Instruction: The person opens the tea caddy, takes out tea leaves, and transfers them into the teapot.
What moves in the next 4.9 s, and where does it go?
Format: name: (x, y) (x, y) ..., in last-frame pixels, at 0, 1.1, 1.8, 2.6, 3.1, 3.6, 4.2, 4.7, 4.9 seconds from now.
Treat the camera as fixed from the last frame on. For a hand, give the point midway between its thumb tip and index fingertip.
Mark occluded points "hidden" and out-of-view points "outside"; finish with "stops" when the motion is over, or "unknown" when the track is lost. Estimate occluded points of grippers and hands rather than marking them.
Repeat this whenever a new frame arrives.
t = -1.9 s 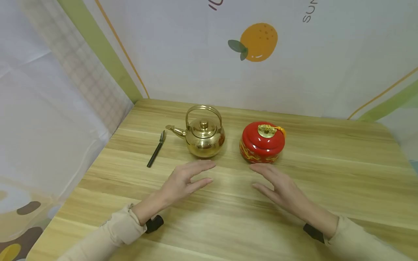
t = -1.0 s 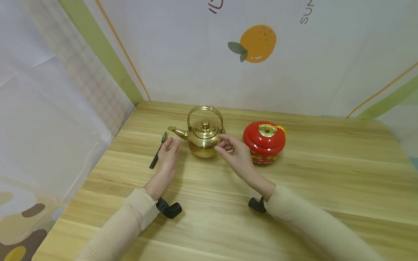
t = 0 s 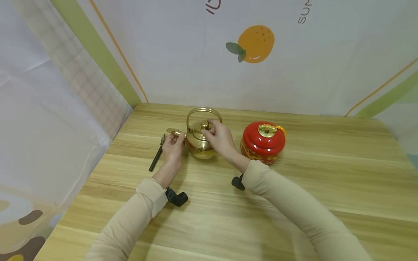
gold teapot lid: (203, 130) (202, 130) (202, 138) (212, 173) (214, 178) (214, 179) (219, 181) stops
left hand: (178, 132) (178, 132) (178, 132) (178, 133) (178, 132) (178, 133) (170, 140) (180, 143) (202, 142)
right hand: (201, 125) (201, 124) (200, 135) (211, 173) (212, 178) (212, 178) (227, 170) (258, 160) (269, 150)

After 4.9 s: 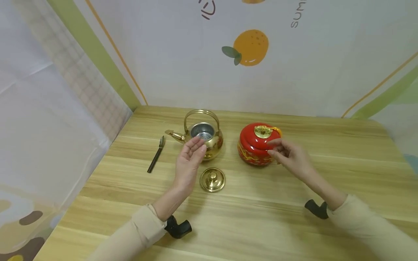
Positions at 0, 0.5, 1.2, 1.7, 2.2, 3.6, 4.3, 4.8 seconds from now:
red tea caddy lid with tassel: (260, 136) (260, 136) (261, 136) (261, 136) (261, 136) (264, 132) (302, 140) (303, 153)
left hand: (199, 143) (234, 141) (242, 139) stops
right hand: (265, 150) (272, 133) (265, 129) (262, 130) (262, 131) (267, 128) (303, 137) (304, 150)

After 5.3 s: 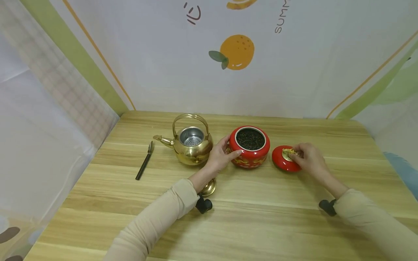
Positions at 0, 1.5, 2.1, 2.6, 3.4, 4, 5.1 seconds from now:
right hand: (289, 154) (290, 158) (291, 151) (280, 145) (260, 142) stops

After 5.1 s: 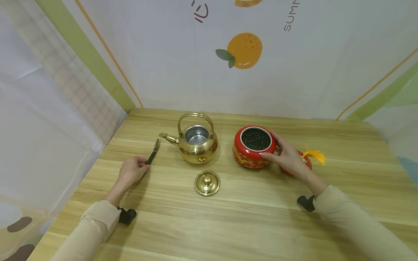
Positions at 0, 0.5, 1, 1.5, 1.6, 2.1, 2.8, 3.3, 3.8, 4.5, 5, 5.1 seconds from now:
black-handled tea scoop: (151, 158) (146, 153) (143, 149) (163, 145) (170, 144) (207, 143) (235, 140) (238, 138) (239, 132) (242, 137) stops
left hand: (143, 165) (139, 162) (137, 158) (155, 156) (161, 155) (195, 148) (225, 139) (231, 133) (237, 131) (241, 138) stops

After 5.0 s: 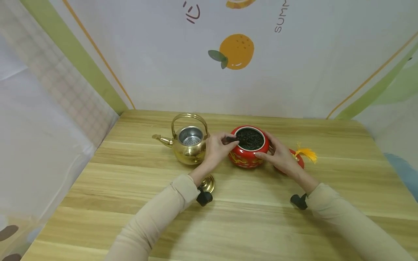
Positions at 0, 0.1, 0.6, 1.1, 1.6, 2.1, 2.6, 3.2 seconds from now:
black-handled tea scoop: (235, 139) (235, 140) (234, 141) (233, 140) (230, 138) (228, 136) (225, 134) (202, 134)
scoopful of dark tea leaves: hidden hidden hidden (249, 139) (248, 136) (247, 133) (244, 130) (221, 127)
left hand: (234, 140) (234, 140) (232, 141) (227, 141) (223, 139) (222, 137) (216, 135) (189, 137)

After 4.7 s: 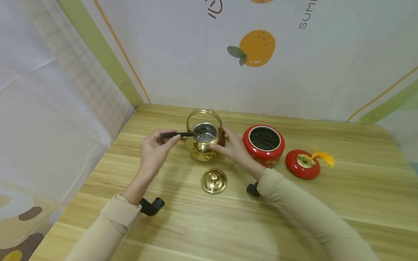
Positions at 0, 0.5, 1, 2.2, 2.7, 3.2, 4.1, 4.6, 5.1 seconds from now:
black-handled tea scoop: (185, 134) (191, 132) (192, 130) (186, 136) (207, 138) (234, 136) (247, 134) (250, 135) (252, 138)
left hand: (174, 134) (181, 129) (183, 125) (175, 133) (194, 134) (224, 131) (243, 131) (250, 137) (252, 139)

